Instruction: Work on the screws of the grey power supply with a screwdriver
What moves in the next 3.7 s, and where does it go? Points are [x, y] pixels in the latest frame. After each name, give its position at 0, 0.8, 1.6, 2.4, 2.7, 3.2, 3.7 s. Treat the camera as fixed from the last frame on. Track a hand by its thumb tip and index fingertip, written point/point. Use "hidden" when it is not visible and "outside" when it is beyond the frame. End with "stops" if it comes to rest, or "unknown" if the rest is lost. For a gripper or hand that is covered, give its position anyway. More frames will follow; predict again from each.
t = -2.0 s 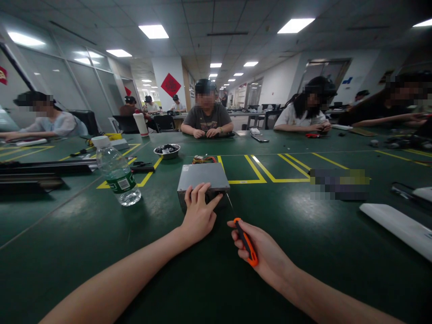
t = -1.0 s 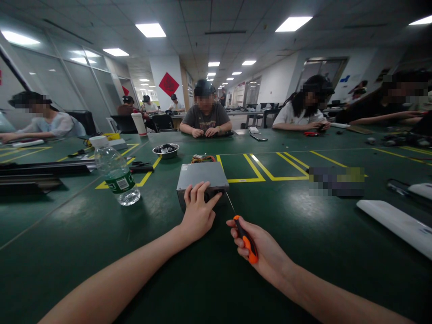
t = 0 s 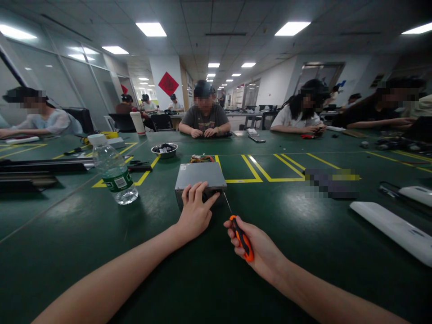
orange and black screwdriver: [238, 229] [242, 225] [243, 224] [243, 228] [244, 226] [260, 206] [260, 204]
left hand: [207, 207]/[219, 194] [207, 207]/[219, 194] [211, 207]/[224, 195] [212, 207]/[224, 193] [208, 208]/[225, 197] [196, 197]/[195, 180] [182, 182]/[183, 177]
right hand: [236, 218]/[228, 224] [238, 217]/[238, 221] [240, 214]/[234, 222] [240, 216]/[232, 224] [241, 214]/[234, 225] [257, 195]/[255, 201] [256, 193]/[253, 198]

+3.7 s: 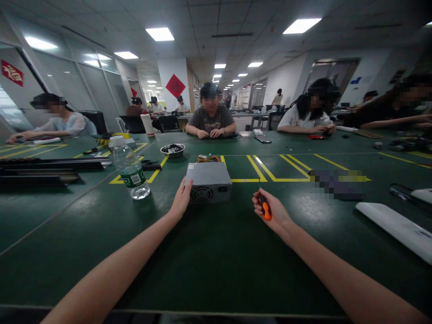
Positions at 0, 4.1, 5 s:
orange and black screwdriver: [263, 202] [252, 195] [246, 222]
left hand: [190, 180]/[191, 176] [189, 185]/[193, 165] [222, 210]/[224, 193]
right hand: [259, 191]/[257, 196] [244, 187]/[244, 186] [248, 231]/[245, 220]

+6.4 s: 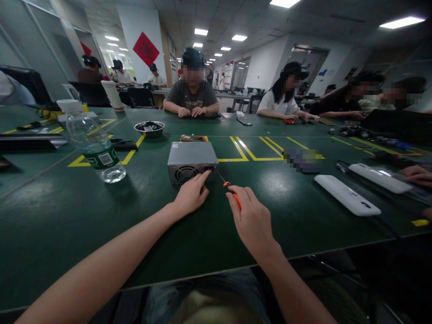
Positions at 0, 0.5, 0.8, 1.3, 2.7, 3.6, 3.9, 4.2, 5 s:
right hand: [229, 197]/[228, 189] [234, 197]/[233, 190] [227, 208]/[219, 194] [228, 208]/[222, 195] [229, 206]/[226, 193] [228, 205]/[226, 193] [227, 207]/[223, 193] [225, 208]/[224, 194] [230, 206]/[230, 194]

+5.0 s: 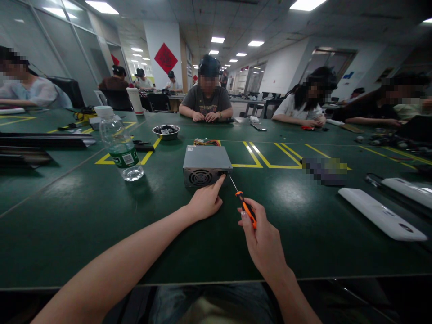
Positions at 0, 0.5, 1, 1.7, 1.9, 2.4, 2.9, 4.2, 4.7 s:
orange and black screwdriver: [242, 200] [242, 200] [244, 200] [246, 199] [246, 199] [249, 201] [237, 201] [230, 197] [230, 192]
left hand: [218, 198]/[224, 175] [221, 197]/[227, 176] [223, 193]/[231, 181] [217, 187]/[230, 177] [218, 187]/[230, 176] [218, 188]/[230, 176] [205, 179]/[211, 171] [209, 188]/[223, 175] [210, 188]/[222, 174]
right hand: [244, 214]/[244, 201] [245, 214]/[243, 201] [245, 214]/[241, 200] [250, 211]/[245, 202] [250, 211]/[245, 202] [254, 213]/[250, 203] [242, 212]/[238, 202] [236, 214]/[231, 198] [235, 208]/[231, 194]

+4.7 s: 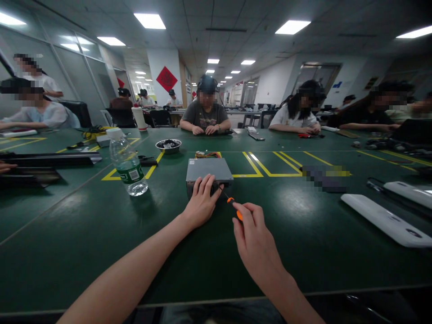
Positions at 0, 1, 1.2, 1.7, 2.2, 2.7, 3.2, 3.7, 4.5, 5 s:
orange and black screwdriver: [233, 203] [227, 204] [228, 206] [232, 204] [229, 206] [234, 205] [233, 207] [246, 195] [251, 196] [254, 206]
right hand: [238, 219]/[234, 205] [230, 217]/[226, 203] [225, 219]/[227, 211] [229, 215]/[230, 207] [225, 220]/[223, 210] [232, 216]/[233, 209] [233, 219]/[232, 208] [255, 196]/[251, 195] [264, 197]/[258, 198] [263, 217]/[259, 210]

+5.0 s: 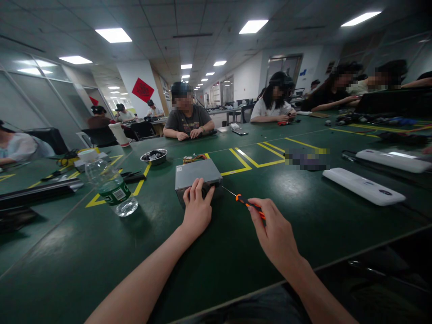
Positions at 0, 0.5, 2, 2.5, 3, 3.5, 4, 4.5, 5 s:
orange and black screwdriver: [243, 201] [242, 200] [234, 200] [236, 199] [235, 199] [235, 202] [236, 200] stops
right hand: [253, 209]/[248, 203] [252, 207]/[248, 202] [238, 211]/[234, 201] [243, 213]/[236, 203] [243, 214]/[235, 199] [241, 217]/[230, 203] [242, 215]/[233, 202] [244, 204]/[240, 195] [245, 209]/[240, 202]

